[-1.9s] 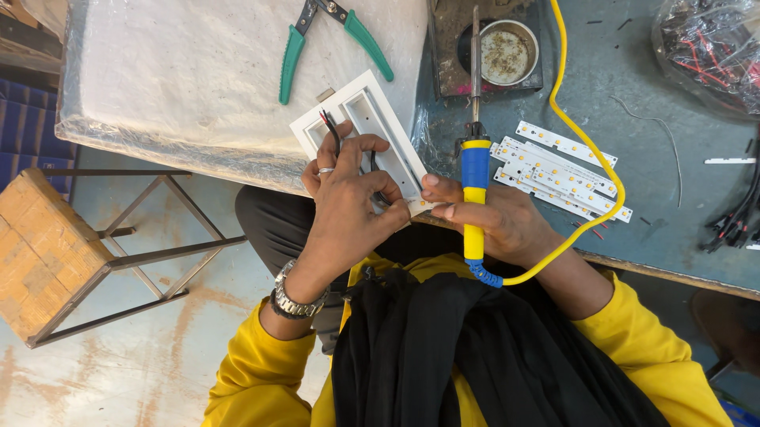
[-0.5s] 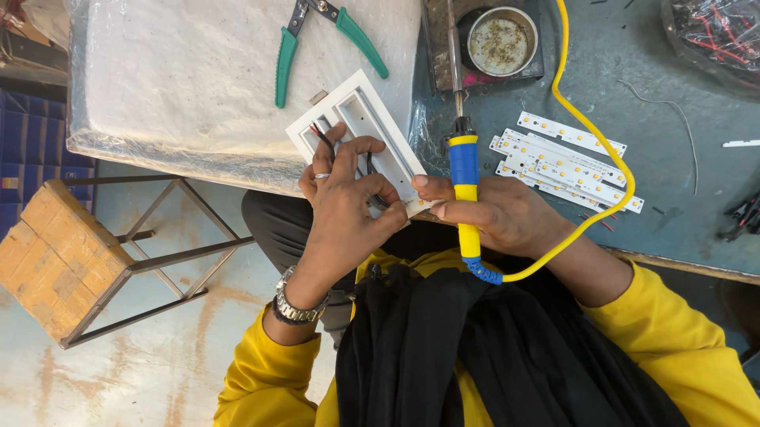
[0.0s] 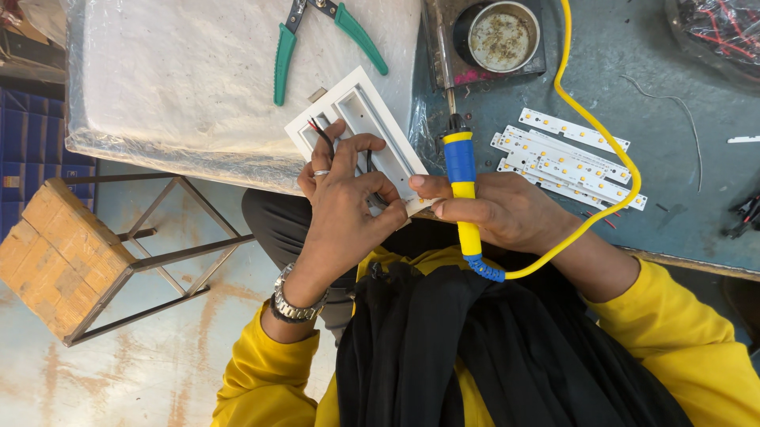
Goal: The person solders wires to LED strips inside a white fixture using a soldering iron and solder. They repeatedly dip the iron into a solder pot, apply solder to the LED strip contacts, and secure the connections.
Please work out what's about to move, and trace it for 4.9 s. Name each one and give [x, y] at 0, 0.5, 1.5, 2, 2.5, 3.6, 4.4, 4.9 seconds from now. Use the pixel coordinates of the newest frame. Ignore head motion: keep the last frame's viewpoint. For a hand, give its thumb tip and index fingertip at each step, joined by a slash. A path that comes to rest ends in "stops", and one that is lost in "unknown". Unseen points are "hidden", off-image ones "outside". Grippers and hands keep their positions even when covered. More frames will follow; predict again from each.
yellow and blue soldering iron: [458, 157] [457, 157] [637, 235] [550, 247] [585, 237] outside outside outside
white light fixture housing: [357, 142] [357, 142] [355, 143] [350, 149] [350, 148] [328, 163] stops
white LED strip: [416, 205] [416, 205] [420, 201] [418, 204] [418, 204] [384, 210] stops
black wire with red tips: [327, 140] [326, 140] [330, 136] [328, 136] [328, 136] [283, 153] stops
left hand: [395, 211]/[387, 207] [395, 211]/[387, 207] [397, 213]/[384, 209] [394, 212]/[384, 212] [394, 216]/[384, 214] [358, 226]/[350, 216] stops
right hand: [441, 218]/[445, 206] [440, 222]/[444, 206] [725, 304]/[688, 248] [603, 272]/[602, 249] [635, 249]/[642, 240] outside outside outside

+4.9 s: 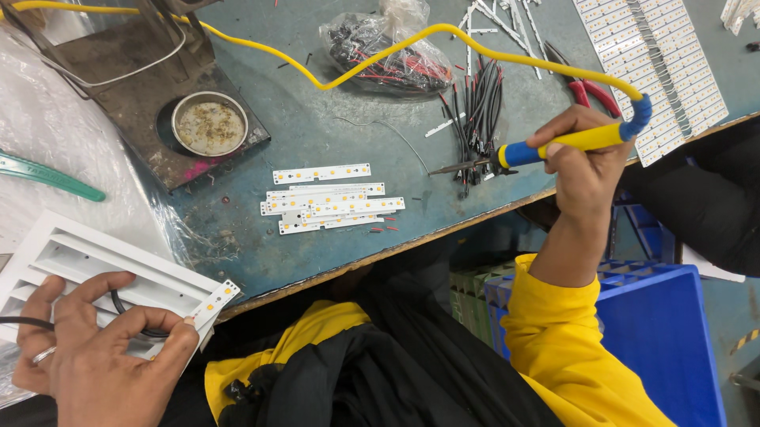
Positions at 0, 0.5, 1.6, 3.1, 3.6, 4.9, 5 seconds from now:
yellow and blue soldering iron: [522, 153] [531, 151] [546, 137] [328, 258] [325, 266] [327, 226] [299, 207]
white light fixture housing: [104, 298] [106, 296] [113, 293] [129, 262] [129, 262] [126, 263] [122, 264]
white LED strip: [209, 306] [211, 305] [215, 302] [240, 275] [240, 274] [234, 280] [233, 280]
black wire with red tips: [24, 320] [28, 320] [26, 316] [96, 267] [100, 272] [93, 278] [91, 279]
left hand: [186, 342]/[169, 339] [189, 341]/[170, 334] [196, 335]/[180, 334] [219, 301]/[205, 306] [219, 302]/[207, 306] [213, 305]/[200, 310] [211, 305]/[198, 311]
right hand: [557, 151]/[542, 145] [573, 149]/[570, 151] [594, 119]/[582, 125] [357, 254]/[347, 242] [353, 266]/[345, 260] [369, 233]/[351, 217] [345, 251]/[330, 218]

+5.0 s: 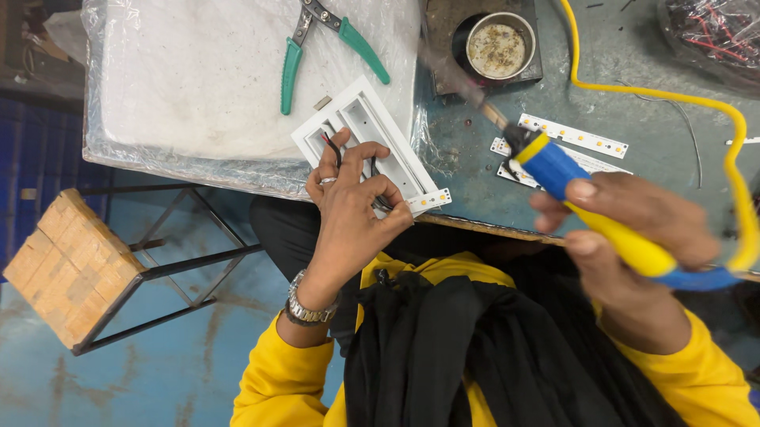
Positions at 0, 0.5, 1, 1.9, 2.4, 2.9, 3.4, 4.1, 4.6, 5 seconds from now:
yellow and blue soldering iron: [552, 166] [604, 168] [629, 204] [457, 153] [448, 136] [455, 141] [472, 144] [605, 194] [526, 202] [508, 208]
white light fixture housing: [363, 148] [352, 153] [348, 151] [336, 160] [346, 150] [357, 145] [360, 145] [351, 144] stops
white LED strip: [426, 202] [413, 213] [421, 200] [399, 204] [398, 195] [407, 193] [408, 188] [401, 184] stops
black wire with red tips: [335, 149] [330, 142] [336, 139] [333, 159] [292, 103] stops
left hand: [401, 213]/[391, 211] [387, 219]/[382, 217] [400, 204]/[389, 204] [376, 213]/[370, 213] [380, 209]/[374, 207] [389, 208]/[384, 202] [390, 207]/[385, 203] [382, 203]/[378, 203] stops
right hand: [577, 231]/[579, 191] [633, 261]/[679, 202] [716, 232]/[719, 205] [436, 192]/[436, 193] [427, 184]/[431, 177] [432, 187]/[437, 181] [447, 185]/[449, 183] [678, 199]/[701, 173] [567, 208]/[585, 193] [543, 216]/[552, 198]

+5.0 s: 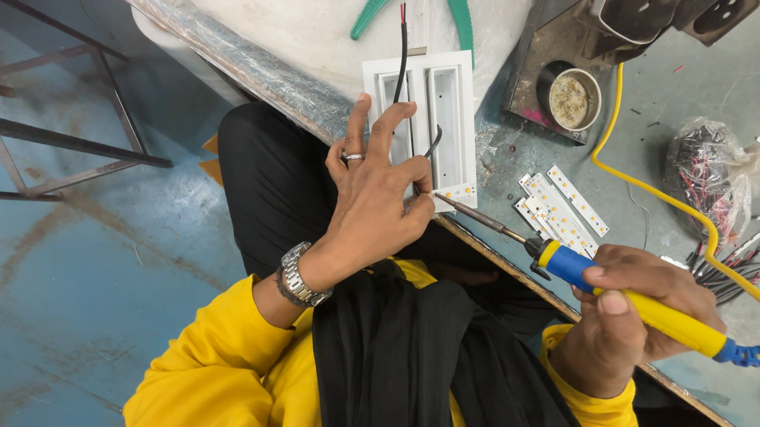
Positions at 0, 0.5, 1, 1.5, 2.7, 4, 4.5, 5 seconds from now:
yellow and blue soldering iron: [570, 266] [559, 267] [577, 274] [563, 272] [584, 273] [499, 193] [493, 180] [523, 205]
white LED strip: [449, 196] [449, 194] [450, 198] [451, 196] [451, 194] [440, 206] [432, 206] [439, 206]
left hand: [423, 202]/[417, 203] [422, 201]/[416, 202] [424, 204]/[418, 205] [423, 204]/[417, 205] [424, 202]/[418, 203] [420, 217]/[411, 206] [407, 215]/[407, 206] [413, 213]/[408, 207]
right hand: [614, 289]/[610, 274] [591, 295]/[591, 278] [611, 305]/[612, 288] [597, 298]/[600, 285] [622, 307]/[627, 292] [466, 224]/[474, 221] [447, 209]/[463, 205] [481, 229]/[493, 222]

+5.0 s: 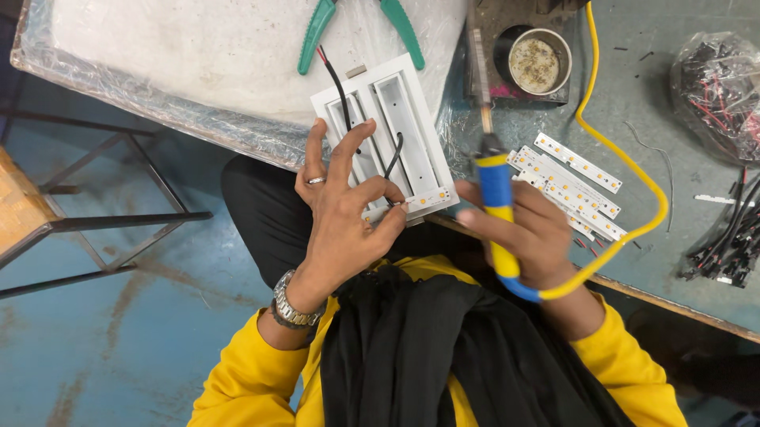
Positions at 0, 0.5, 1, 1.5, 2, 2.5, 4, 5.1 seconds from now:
yellow and blue soldering iron: [494, 183] [693, 275] [551, 251] [543, 245] [526, 251] [543, 257] [744, 240] [475, 175]
white LED strip: [423, 200] [427, 192] [427, 193] [426, 191] [424, 192] [426, 196] [401, 231] [262, 252]
black wire with red tips: [341, 93] [341, 93] [341, 93] [341, 93] [341, 93] [341, 93] [357, 123] [291, 146]
left hand: [400, 214]/[393, 209] [402, 206]/[396, 206] [403, 206]/[397, 207] [402, 205]/[396, 206] [401, 207]/[396, 206] [403, 211]/[398, 208] [352, 139]/[340, 101] [240, 120]/[259, 124]
right hand: [463, 215]/[464, 208] [745, 313]/[712, 281] [587, 271]/[582, 253] [577, 261]/[574, 247] [551, 270]/[547, 251] [572, 279]/[569, 256] outside [421, 224]/[427, 214]

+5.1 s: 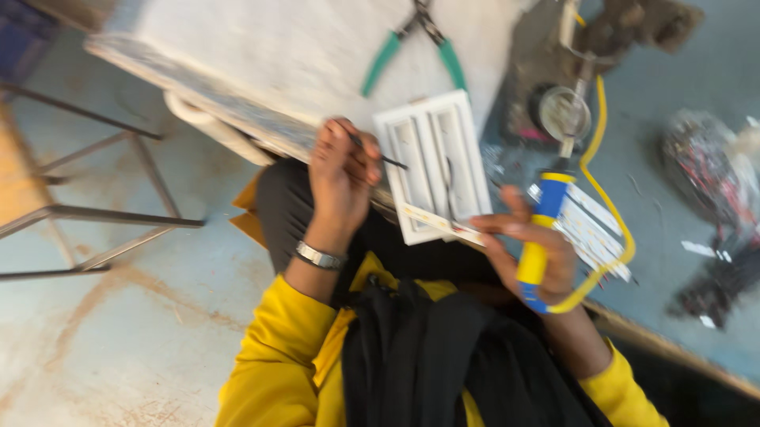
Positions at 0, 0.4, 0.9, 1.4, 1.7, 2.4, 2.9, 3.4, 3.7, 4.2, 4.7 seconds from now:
yellow and blue soldering iron: [551, 198] [606, 77] [579, 27] [755, 199] [714, 240] [664, 221] outside [744, 99] [694, 77] [698, 90] [698, 90]
white light fixture housing: [432, 167] [432, 167] [455, 155] [443, 186] [462, 199] [511, 211] [489, 208] [483, 199] [484, 202] [489, 209] [489, 209]
white LED strip: [445, 225] [446, 234] [446, 234] [572, 192] [576, 182] [497, 122] stops
black wire with red tips: [378, 155] [421, 170] [431, 168] hidden hidden hidden [497, 245] [487, 239] [495, 239] [525, 254] [528, 276]
left hand: [335, 126]/[350, 133] [405, 189]/[415, 190] [491, 232]/[486, 221] [508, 208]/[509, 201] [460, 164]/[458, 170] [556, 253]/[556, 246] [519, 261]/[529, 253] [503, 249]/[507, 245] [515, 248]/[510, 249] [538, 264]/[532, 263] [545, 287]/[547, 281]
right hand: [486, 240]/[507, 227] [504, 109]/[556, 89] [488, 64]/[523, 50] [600, 209]/[656, 212] [586, 250]/[633, 250] [562, 238]/[600, 231] outside/[755, 210] outside/[734, 106] [693, 104]/[699, 67] [566, 269]/[562, 254] [562, 277]/[548, 280]

